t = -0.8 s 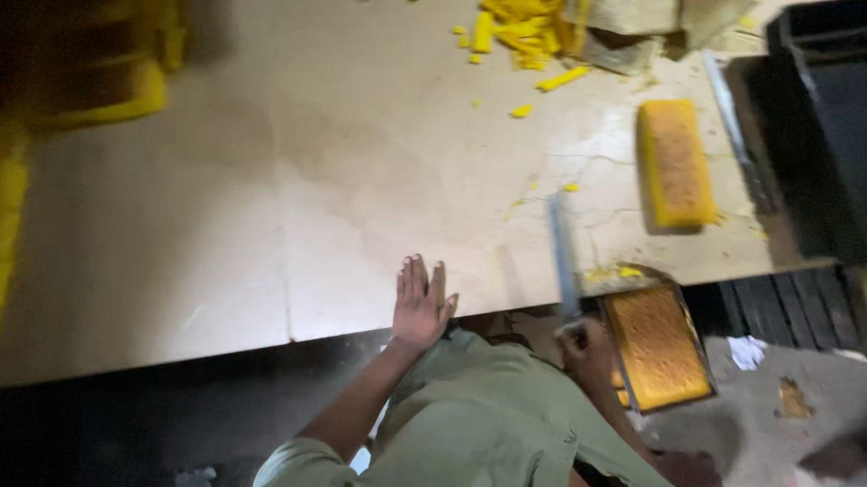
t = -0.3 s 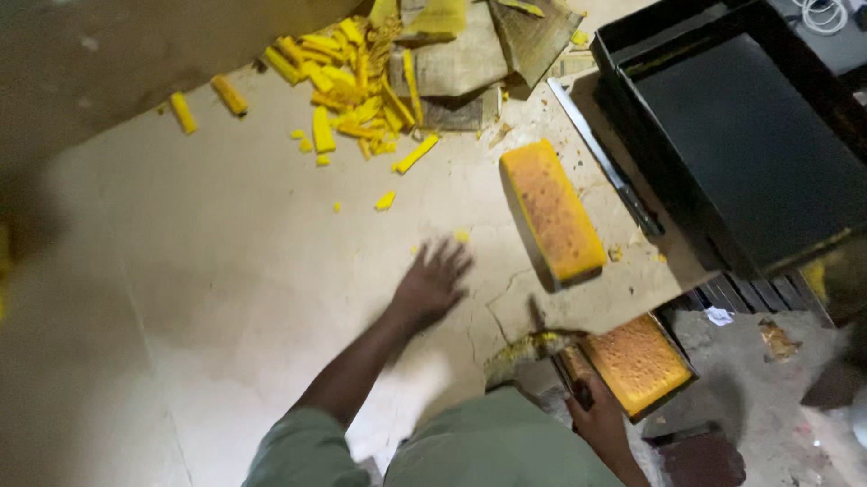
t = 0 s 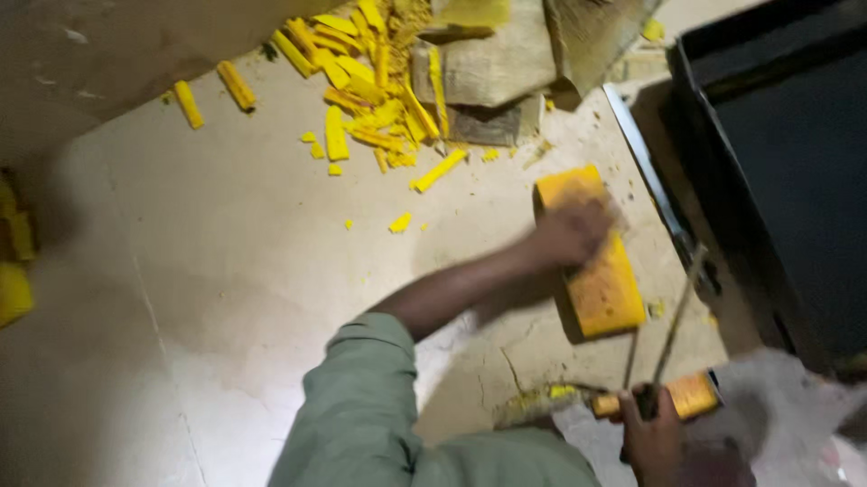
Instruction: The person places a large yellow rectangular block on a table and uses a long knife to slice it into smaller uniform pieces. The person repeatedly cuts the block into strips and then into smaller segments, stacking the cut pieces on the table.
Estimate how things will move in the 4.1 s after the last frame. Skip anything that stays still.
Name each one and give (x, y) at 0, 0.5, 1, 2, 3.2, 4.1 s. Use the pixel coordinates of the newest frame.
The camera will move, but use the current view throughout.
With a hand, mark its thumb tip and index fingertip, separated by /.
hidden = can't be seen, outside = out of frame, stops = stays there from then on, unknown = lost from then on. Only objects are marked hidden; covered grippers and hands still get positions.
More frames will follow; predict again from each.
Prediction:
yellow rectangular cake block: (591, 253) (512, 286) (429, 429) (369, 455) (354, 432) (383, 443)
long black-handled knife: (671, 341) (649, 325) (590, 363) (486, 382) (456, 362) (488, 347)
left hand: (589, 251)/(605, 222) (542, 287)/(543, 235) (439, 418)/(427, 362) (416, 433)/(404, 369) (445, 400)/(435, 368) (353, 428)/(320, 416)
right hand: (624, 400)/(633, 403) (620, 391)/(626, 389) (606, 435)/(607, 425) (503, 454)/(511, 438) (476, 436)/(485, 411) (553, 368)/(551, 353)

